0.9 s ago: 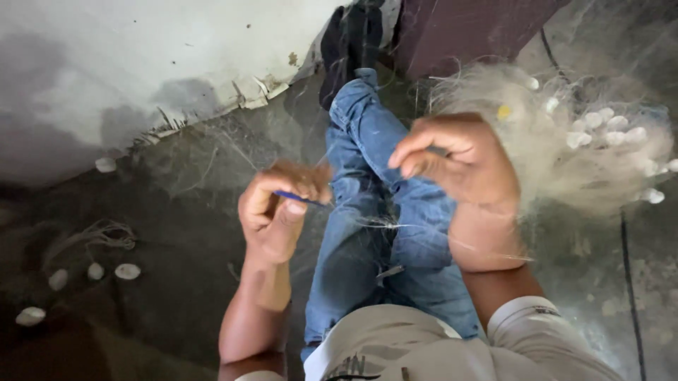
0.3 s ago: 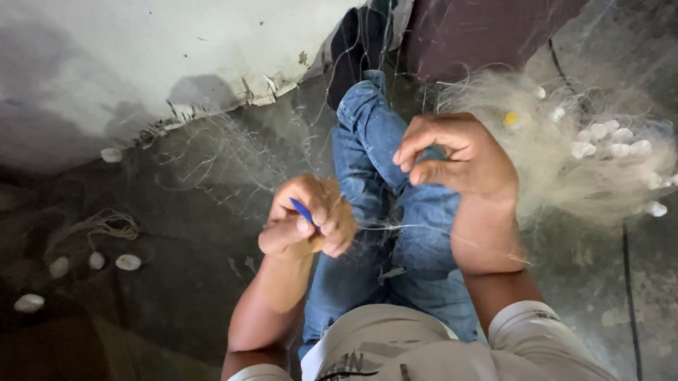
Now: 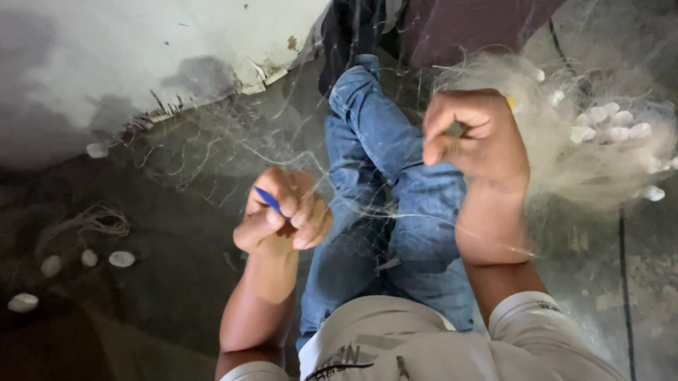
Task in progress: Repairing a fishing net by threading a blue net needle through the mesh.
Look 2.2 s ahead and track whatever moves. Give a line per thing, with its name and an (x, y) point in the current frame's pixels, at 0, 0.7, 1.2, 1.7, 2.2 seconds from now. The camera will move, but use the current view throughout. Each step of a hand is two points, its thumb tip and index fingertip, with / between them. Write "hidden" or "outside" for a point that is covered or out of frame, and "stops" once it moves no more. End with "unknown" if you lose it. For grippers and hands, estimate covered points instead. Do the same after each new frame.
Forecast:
blue net needle: (271, 203) (260, 212) (272, 187) (265, 200) (291, 197)
left hand: (280, 219)/(287, 209) (270, 232)/(277, 228) (266, 188)/(273, 179) (257, 202)/(263, 194) (293, 202)/(297, 198)
right hand: (424, 160)/(422, 151) (382, 193)/(394, 180) (424, 187)/(437, 186) (407, 177)/(398, 157) (472, 185)/(461, 128)

